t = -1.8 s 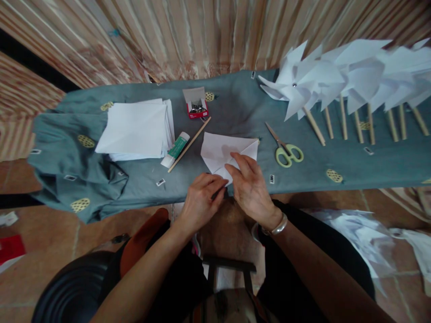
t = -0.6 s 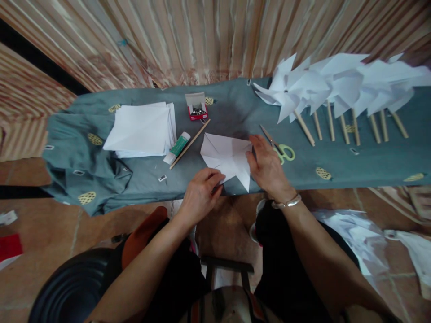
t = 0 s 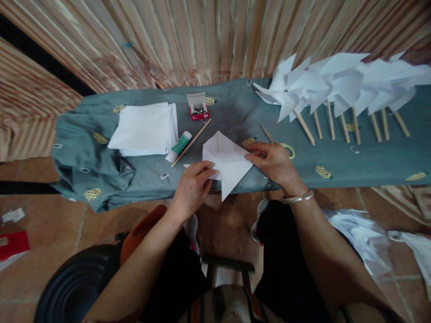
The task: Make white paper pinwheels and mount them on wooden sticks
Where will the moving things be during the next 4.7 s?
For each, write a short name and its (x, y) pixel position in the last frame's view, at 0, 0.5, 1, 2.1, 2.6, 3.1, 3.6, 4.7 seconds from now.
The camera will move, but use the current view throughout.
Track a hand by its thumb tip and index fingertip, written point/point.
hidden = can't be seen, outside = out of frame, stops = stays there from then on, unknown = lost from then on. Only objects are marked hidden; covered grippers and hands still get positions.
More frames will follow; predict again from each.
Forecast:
left hand: (210, 178)/(217, 173) (219, 175)/(227, 166) (231, 186)/(233, 182) (228, 186)/(230, 184) (227, 186)/(233, 179) stops
right hand: (246, 155)/(244, 149) (254, 168)/(253, 160) (264, 168)/(257, 165) (240, 176)/(240, 178) (236, 171)/(237, 173) (235, 173)/(236, 171) (235, 173)/(235, 172) (238, 176)/(228, 168)

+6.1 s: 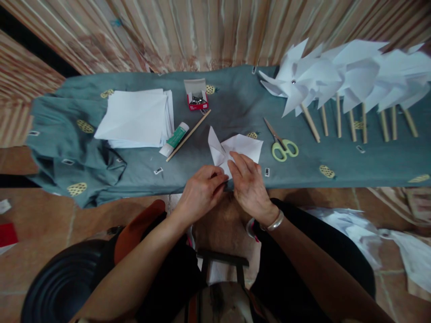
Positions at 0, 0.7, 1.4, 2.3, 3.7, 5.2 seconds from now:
left hand: (223, 184)/(228, 180) (222, 183)/(229, 178) (217, 182)/(225, 173) (233, 185)/(235, 181) (230, 178)/(232, 178) (228, 175)/(236, 172)
right hand: (235, 175)/(223, 163) (238, 170)/(226, 162) (256, 152)/(249, 139) (263, 165)/(257, 154) (242, 169)/(240, 170) (238, 164)/(237, 168)

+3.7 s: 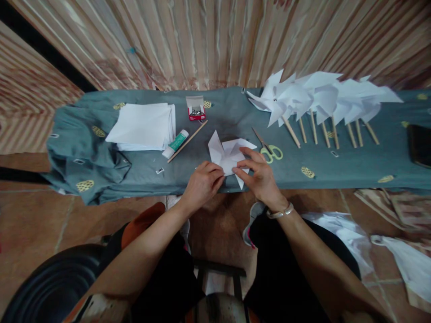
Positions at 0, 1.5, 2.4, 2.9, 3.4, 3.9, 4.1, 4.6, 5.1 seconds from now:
left hand: (225, 177)/(226, 177) (223, 174)/(230, 172) (223, 174)/(230, 172) (223, 174)/(229, 172) (223, 175)/(229, 173) (223, 175)/(229, 173) (224, 176)/(229, 173) (210, 162)/(214, 158) (212, 155)/(218, 150)
right hand: (234, 168)/(233, 170) (231, 165)/(230, 168) (231, 165)/(229, 168) (231, 165)/(228, 167) (232, 166)/(225, 162) stops

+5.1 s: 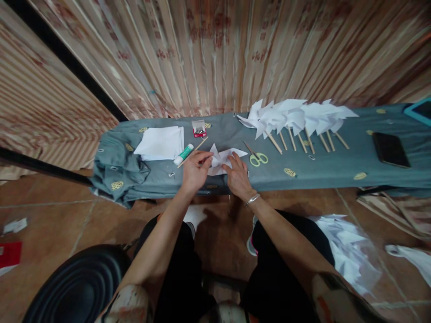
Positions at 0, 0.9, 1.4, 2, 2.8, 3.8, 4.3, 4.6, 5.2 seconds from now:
left hand: (211, 158)/(215, 155) (221, 157)/(225, 153) (217, 155)/(223, 153) (218, 165)/(226, 159) (218, 168)/(225, 158) (213, 163)/(210, 150) (215, 163)/(203, 149) (217, 167)/(206, 150) (222, 169)/(213, 151)
right hand: (229, 172)/(221, 167) (228, 169)/(222, 168) (229, 170)/(221, 166) (232, 171)/(223, 164) (231, 170)/(223, 164) (237, 165)/(238, 158) (235, 161)/(238, 157) (232, 164)/(237, 157) (229, 167)/(233, 155)

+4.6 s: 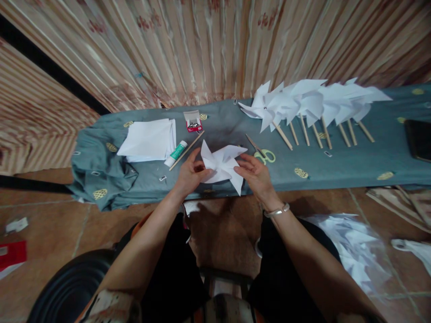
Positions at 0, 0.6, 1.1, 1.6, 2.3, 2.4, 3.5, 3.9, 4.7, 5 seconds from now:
white paper pinwheel: (220, 166) (223, 171) (224, 173) (226, 173) (224, 166) stops
left hand: (215, 170)/(201, 148) (219, 176)/(209, 150) (223, 177)/(220, 169) (228, 176)/(225, 168) (227, 167)/(222, 161) (228, 167)/(223, 161) (230, 170)/(226, 162) stops
right hand: (232, 168)/(239, 156) (228, 172)/(233, 154) (229, 173)/(237, 149) (230, 174)/(241, 148) (242, 168)/(248, 152) (241, 170)/(241, 167) (234, 176)/(235, 178) (232, 178)/(234, 180) stops

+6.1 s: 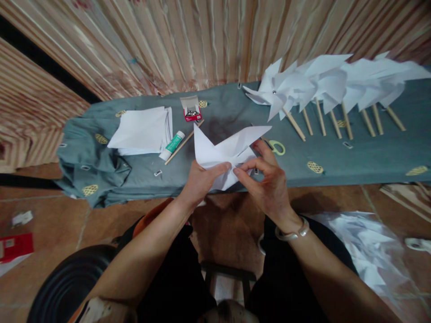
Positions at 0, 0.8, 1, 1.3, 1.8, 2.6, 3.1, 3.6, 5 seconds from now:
white paper pinwheel: (229, 161) (227, 158) (231, 161) (234, 167) (237, 167) (240, 170) (239, 168) (238, 167) (235, 168)
left hand: (234, 164)/(229, 156) (232, 160)/(226, 153) (234, 163)/(230, 156) (238, 169)/(233, 159) (241, 169)/(235, 161) (242, 171)/(236, 163) (239, 169)/(232, 168) stops
right hand: (237, 169)/(240, 174) (248, 161)/(256, 152) (244, 163)/(253, 144) (236, 168)/(242, 157) (238, 167)/(245, 158) (243, 171)/(250, 160) (242, 170)/(248, 154) (241, 169)/(246, 156) (238, 171)/(241, 159)

